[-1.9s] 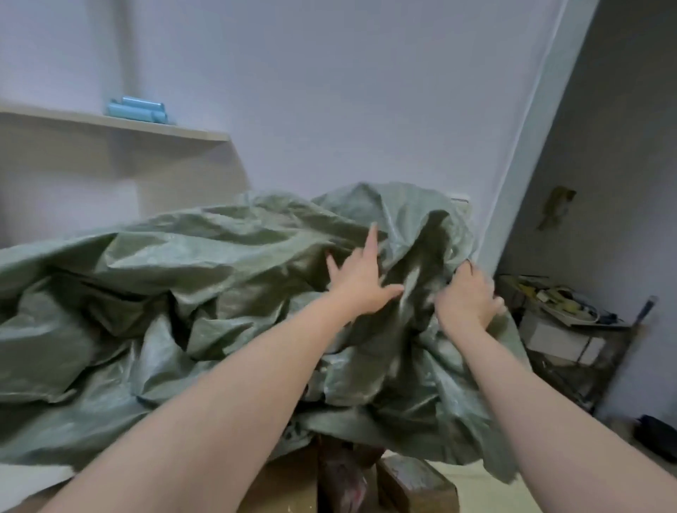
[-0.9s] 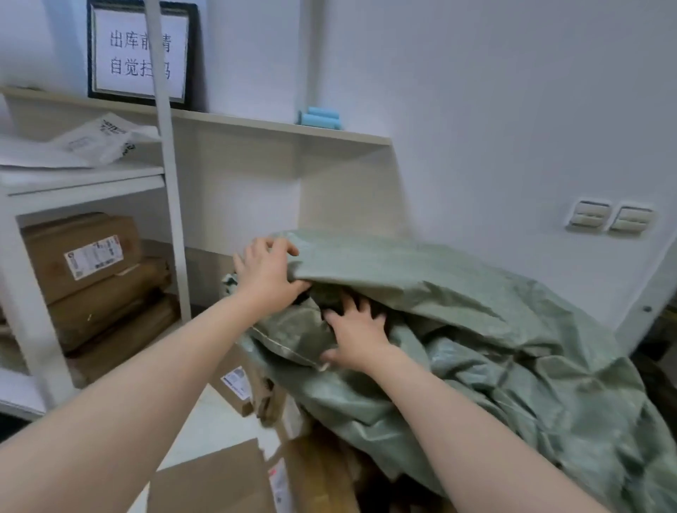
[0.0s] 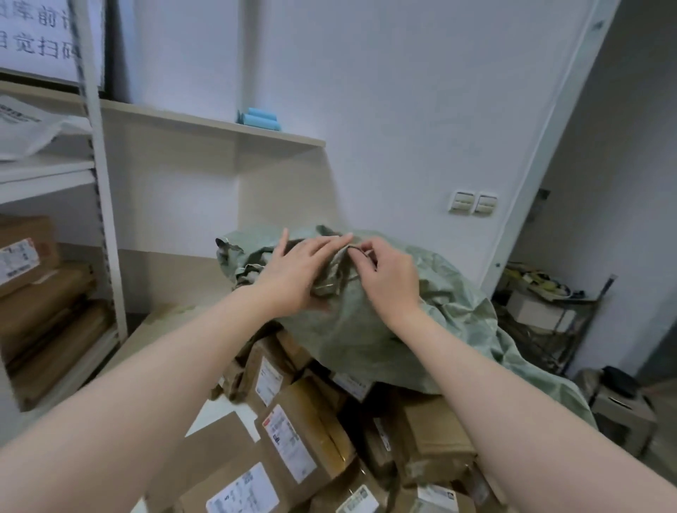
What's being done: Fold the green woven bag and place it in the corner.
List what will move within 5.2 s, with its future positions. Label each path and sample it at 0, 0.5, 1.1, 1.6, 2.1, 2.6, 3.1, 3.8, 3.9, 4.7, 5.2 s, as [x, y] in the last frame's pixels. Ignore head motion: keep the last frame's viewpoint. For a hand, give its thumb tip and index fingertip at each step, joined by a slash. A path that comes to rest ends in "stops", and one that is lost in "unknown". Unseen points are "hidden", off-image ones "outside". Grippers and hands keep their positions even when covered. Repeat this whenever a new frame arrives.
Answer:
green woven bag: [386, 317] [426, 352] [399, 362] [339, 318] [349, 317] [362, 321] [410, 330] [365, 327] [363, 328] [413, 316] [385, 305]
left hand: [335, 303]/[349, 232] [299, 341]/[305, 333] [266, 354]/[231, 369] [184, 277]/[186, 286] [263, 309]/[236, 292] [428, 318]/[413, 297] [453, 306]/[443, 307] [412, 306]/[391, 288] [411, 305]/[390, 290] [355, 373]/[339, 311] [336, 326]/[332, 324]
right hand: [352, 246]/[356, 251] [454, 405]/[447, 344] [483, 367]/[479, 366] [377, 265]/[402, 253] [337, 296]/[354, 291] [446, 326]/[452, 318] [569, 349]/[567, 347] [444, 314]/[449, 313] [446, 316]/[453, 313] [428, 320]/[418, 320] [435, 281]/[435, 289]

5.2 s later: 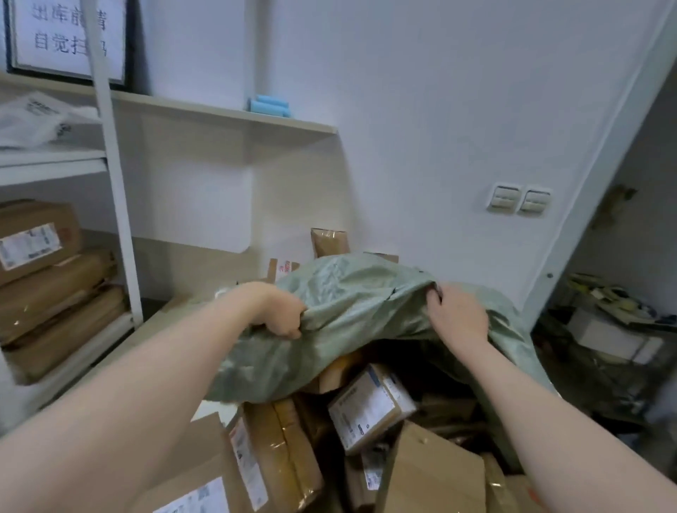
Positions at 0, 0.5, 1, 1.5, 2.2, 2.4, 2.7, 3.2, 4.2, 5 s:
green woven bag: [365, 312] [331, 314] [317, 277] [343, 304] [374, 290] [380, 292] [398, 282] [382, 299] [400, 279] [372, 286]
left hand: [298, 332]/[299, 329] [261, 288]/[264, 278] [251, 253]/[245, 247] [295, 302]/[283, 300] [443, 290]/[439, 263] [444, 284]/[431, 284] [434, 258]/[426, 242] [417, 287]/[406, 275] [459, 256]/[450, 242] [392, 305]/[407, 294]
right hand: [434, 288]/[436, 299] [436, 298]/[441, 298] [339, 236]/[363, 212] [345, 281]/[347, 274] [472, 333]/[498, 327] [512, 304]/[519, 307] [463, 248]/[472, 244] [521, 313]/[540, 330] [474, 304]/[469, 289] [463, 272]/[498, 253]

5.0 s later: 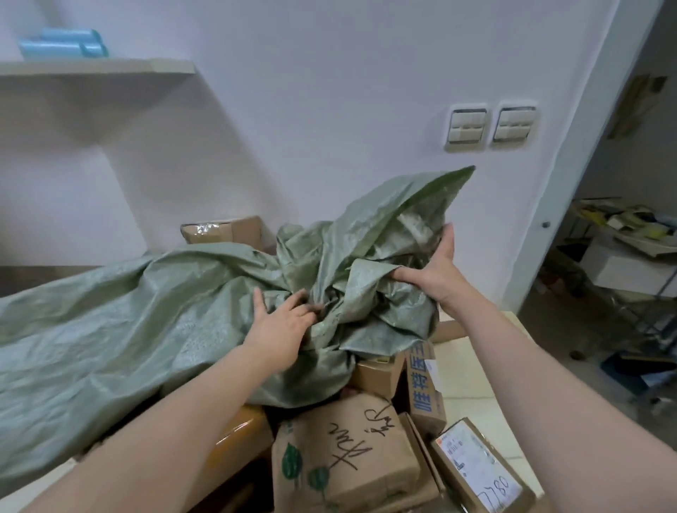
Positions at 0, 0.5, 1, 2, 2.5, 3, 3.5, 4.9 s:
green woven bag: [249, 312] [218, 317] [211, 322] [146, 330] [97, 353] outside [11, 308] [16, 299]
left hand: [289, 332]/[317, 306] [346, 255]/[348, 223] [314, 242]/[312, 278] [116, 235]/[106, 231] [77, 328]/[99, 325] outside outside outside
right hand: [385, 268]/[446, 222] [348, 317]/[328, 308] [335, 289]/[344, 277] [239, 288]/[240, 262] [78, 284]/[123, 282] [9, 279]/[63, 329] [39, 338]/[56, 327] [29, 290]/[11, 310]

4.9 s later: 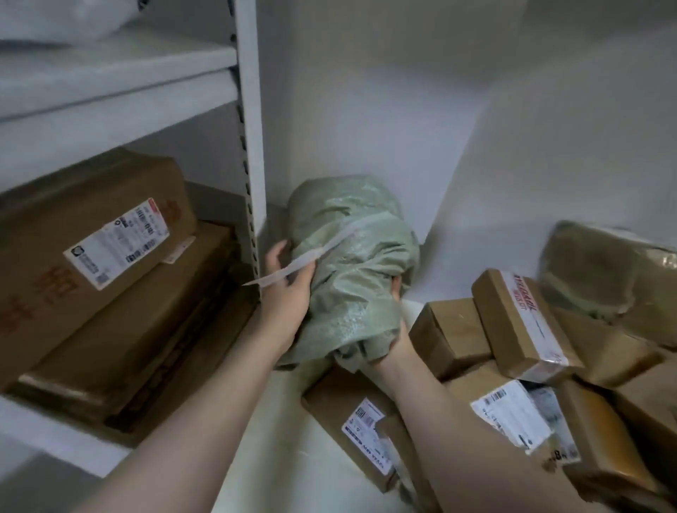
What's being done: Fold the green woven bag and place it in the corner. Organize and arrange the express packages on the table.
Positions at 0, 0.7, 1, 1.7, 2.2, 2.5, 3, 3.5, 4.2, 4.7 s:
green woven bag: [344, 270] [326, 301] [321, 296] [321, 296] [321, 296] [321, 296] [321, 296] [321, 296] hidden hidden
worn brown box with dark print: hidden hidden hidden outside outside outside [324, 472] [324, 472] hidden hidden
left hand: [310, 248]/[293, 238] [332, 328]/[316, 301] [344, 330]/[315, 301] outside outside/[565, 500] outside outside outside outside outside
right hand: [391, 274]/[343, 284] [342, 335]/[345, 305] [380, 322]/[374, 299] outside outside outside outside outside outside outside

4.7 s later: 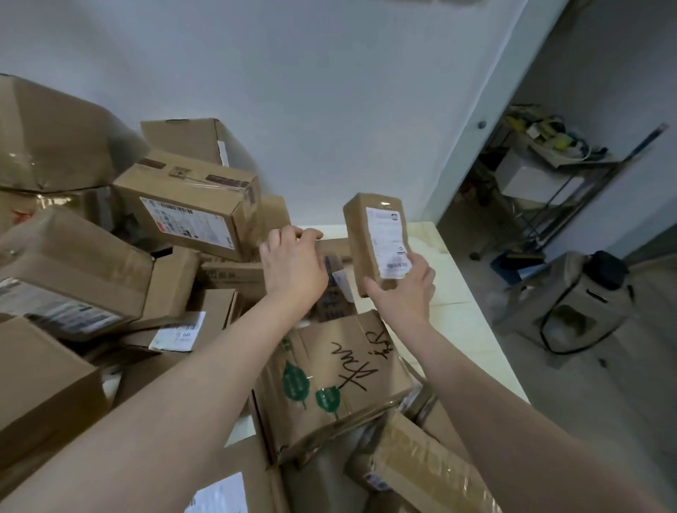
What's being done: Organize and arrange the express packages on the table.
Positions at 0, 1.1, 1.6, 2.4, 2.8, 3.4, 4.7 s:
small box with white and yellow label: [378, 241] [439, 259] [434, 242] stops
flat small box with barcode label: [333, 254] [379, 250] [395, 244] stops
box with green tape and red logo: [473, 405] [473, 405] [473, 405] [460, 386] [461, 337] [452, 284] [459, 283]
small box marked 7780: [408, 373] [408, 373] [408, 373] [416, 369] [412, 355] [412, 355] [417, 307]
box with blue Chinese lettering: [336, 296] [336, 296] [336, 296] [336, 296] [336, 296] [336, 296] [344, 276]
left hand: [316, 249]/[316, 226] [378, 236]/[377, 241] [392, 257]/[388, 251] [429, 348]/[422, 333] [447, 325]/[432, 308] [448, 316]/[444, 285] [361, 289]/[344, 255]
right hand: [366, 280]/[408, 255] [423, 277]/[452, 268] [429, 271]/[439, 253] [446, 358]/[501, 337] [484, 328]/[493, 323] [481, 296]/[485, 287] [405, 327]/[446, 319]

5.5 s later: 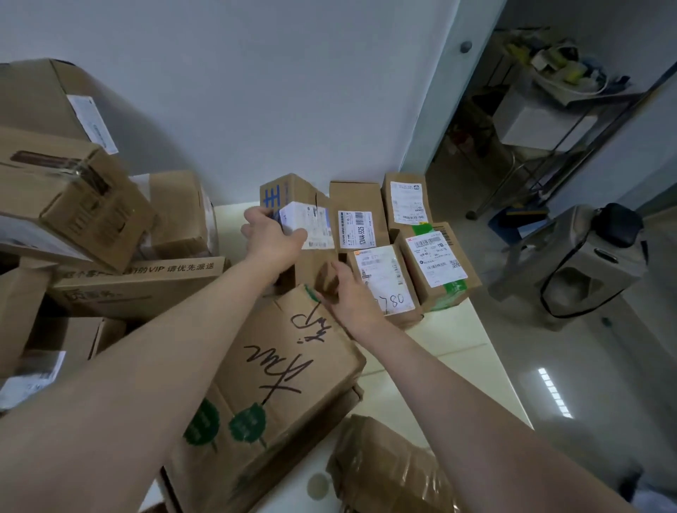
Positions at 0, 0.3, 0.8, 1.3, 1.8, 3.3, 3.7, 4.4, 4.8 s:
tape-covered oblong box with long label: [391, 471] [391, 471] [391, 471] [391, 471] [424, 433] [474, 355] stops
taped box with round green logo: hidden [259, 359] [259, 359] [259, 359] [259, 359] [264, 374] [321, 359] [312, 315] [310, 316]
left hand: [297, 231]/[268, 215] [284, 216]/[264, 217] [283, 245]/[291, 236] [370, 328]/[378, 310] [365, 469]/[349, 430] [233, 374]/[229, 340] [280, 332]/[262, 282] [297, 344]/[296, 305] [290, 320]/[284, 296]
right hand: [313, 289]/[329, 258] [296, 271]/[309, 239] [297, 285]/[292, 260] [369, 380]/[368, 357] outside/[501, 470] [313, 423]/[319, 334] [345, 330]/[370, 304] [336, 338]/[347, 335] [364, 374]/[370, 364]

